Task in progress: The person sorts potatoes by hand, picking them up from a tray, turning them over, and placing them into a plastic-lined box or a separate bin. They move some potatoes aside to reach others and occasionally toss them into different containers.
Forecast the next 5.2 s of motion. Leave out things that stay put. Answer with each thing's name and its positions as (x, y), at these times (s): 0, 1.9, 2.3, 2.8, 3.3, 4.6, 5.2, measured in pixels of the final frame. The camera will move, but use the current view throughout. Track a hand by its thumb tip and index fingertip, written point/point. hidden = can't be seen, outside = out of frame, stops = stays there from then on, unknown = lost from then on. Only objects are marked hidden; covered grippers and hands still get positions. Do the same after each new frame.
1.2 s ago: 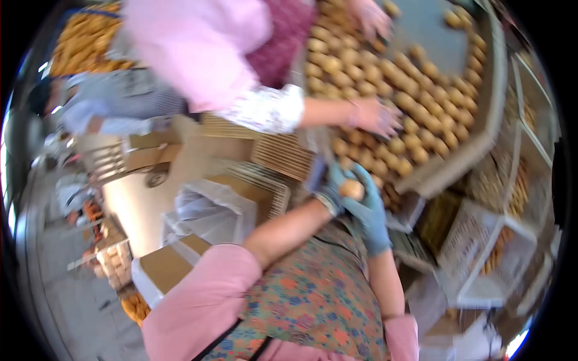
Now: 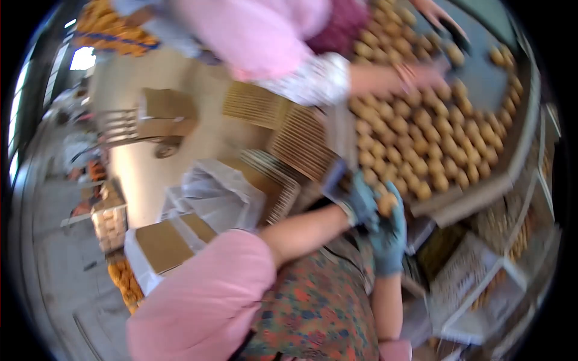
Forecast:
round yellow potato: (387, 204) (377, 237) (394, 233) (376, 242) hidden hidden hidden
left hand: (371, 183)/(388, 181) (395, 194)/(390, 166) (386, 180)/(394, 166) (380, 167)/(394, 171) (381, 171)/(394, 170) (384, 177)/(392, 169) (373, 165)/(392, 168)
right hand: (397, 204)/(389, 184) (392, 226)/(380, 224) (416, 239)/(402, 220) (386, 237)/(380, 230) (543, 239)/(544, 232) (398, 170)/(414, 154) (415, 135)/(414, 125)

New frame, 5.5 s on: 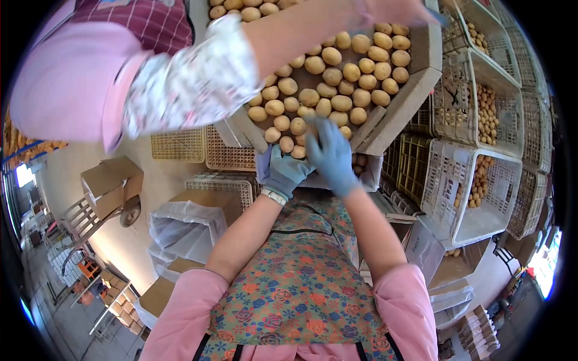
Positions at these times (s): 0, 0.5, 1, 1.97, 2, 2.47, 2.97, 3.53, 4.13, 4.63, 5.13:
left hand: (317, 145)/(310, 132) (293, 134)/(311, 125) (309, 162)/(303, 147) (277, 137)/(300, 129) (278, 138)/(300, 130) (276, 136)/(301, 128) (276, 136)/(301, 128) (277, 141)/(297, 130) stops
right hand: (309, 135)/(312, 120) (359, 197)/(362, 186) (309, 153)/(310, 140) (324, 124)/(324, 104) (319, 127)/(318, 104) (319, 135)/(320, 116) (312, 155)/(317, 138) (276, 139)/(268, 120) (346, 90)/(348, 80) (427, 99)/(433, 93) (319, 89)/(315, 83)

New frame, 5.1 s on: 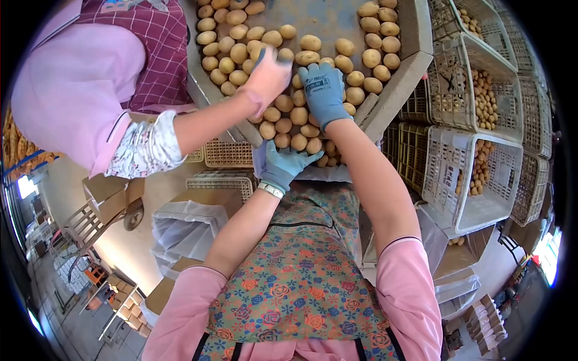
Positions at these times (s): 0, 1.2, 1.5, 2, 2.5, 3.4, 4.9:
large oblong potato: (307, 58) (307, 58) (303, 60) (315, 136) (393, 170) hidden hidden
left hand: (275, 133)/(296, 122) (274, 128)/(297, 119) (274, 130)/(296, 121) (273, 130)/(294, 125) (271, 130)/(293, 118) (290, 141)/(289, 121) (272, 139)/(279, 123)
right hand: (311, 80)/(307, 74) (321, 69)/(317, 59) (304, 73)/(307, 53) (342, 128)/(313, 118) (398, 159)/(400, 162) (359, 120)/(358, 108) (272, 145)/(255, 126)

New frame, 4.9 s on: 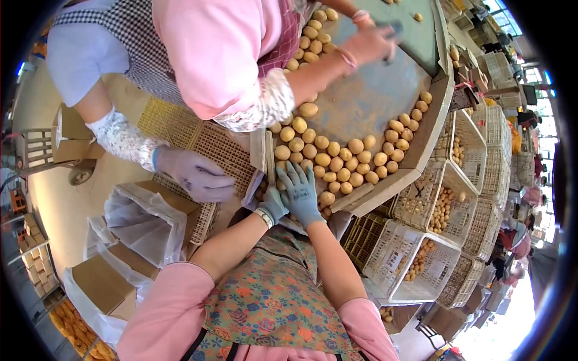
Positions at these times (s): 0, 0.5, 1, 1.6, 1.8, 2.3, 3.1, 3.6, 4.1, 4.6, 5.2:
oval brownish potato: hidden hidden hidden hidden hidden hidden hidden hidden (337, 216) (346, 223) (346, 253)
left hand: (280, 182)/(290, 172) (280, 174)/(298, 172) (315, 189)/(305, 165) (279, 176)/(287, 174) (280, 175)/(294, 176) (291, 178)/(301, 171) (280, 177)/(298, 174) (296, 186)/(301, 178) (311, 188)/(301, 172) (284, 173)/(303, 174) (288, 171)/(304, 172)
right hand: (285, 187)/(282, 167) (297, 172)/(311, 150) (358, 173)/(382, 167) (346, 197)/(351, 188) (342, 192)/(352, 180) (303, 185)/(299, 170) (310, 137)/(314, 126) (307, 145)/(315, 139) (357, 217)/(342, 202) (362, 223)/(340, 212) (344, 253)/(348, 237)

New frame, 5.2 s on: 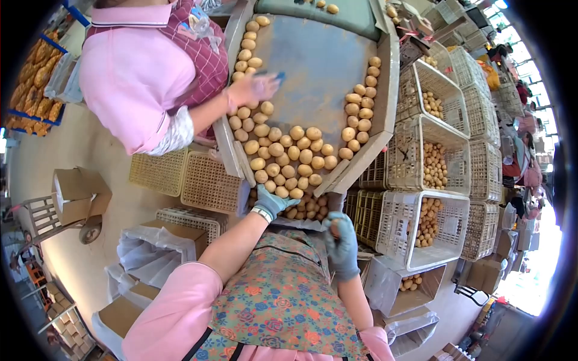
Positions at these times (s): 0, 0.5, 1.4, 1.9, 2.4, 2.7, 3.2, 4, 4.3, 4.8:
left hand: (264, 172)/(281, 169) (276, 173)/(279, 167) (275, 177)/(282, 171) (287, 182)/(278, 171) (280, 186)/(277, 173) (267, 186)/(271, 177) (259, 179)/(276, 172) (260, 177)/(279, 172) (260, 177)/(278, 173) (261, 184)/(279, 174)
right hand: (332, 230)/(333, 214) (325, 233)/(326, 224) (293, 189)/(298, 179) (348, 159)/(353, 148) (319, 171)/(319, 163) (264, 179)/(260, 161) (260, 176)/(262, 156) (322, 183)/(321, 173) (322, 184)/(321, 173) (267, 182)/(259, 166)

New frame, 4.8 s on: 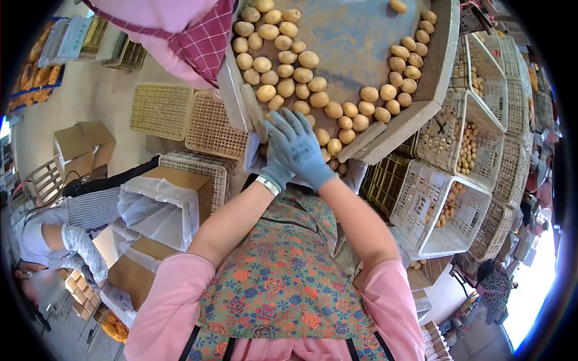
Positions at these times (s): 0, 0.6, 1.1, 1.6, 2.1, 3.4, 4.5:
right hand: (282, 139)/(273, 119) (364, 133)/(367, 118) (343, 150)/(352, 134) (285, 129)/(288, 102) (346, 152)/(350, 142) (370, 82)/(381, 70) (272, 134)/(271, 118)

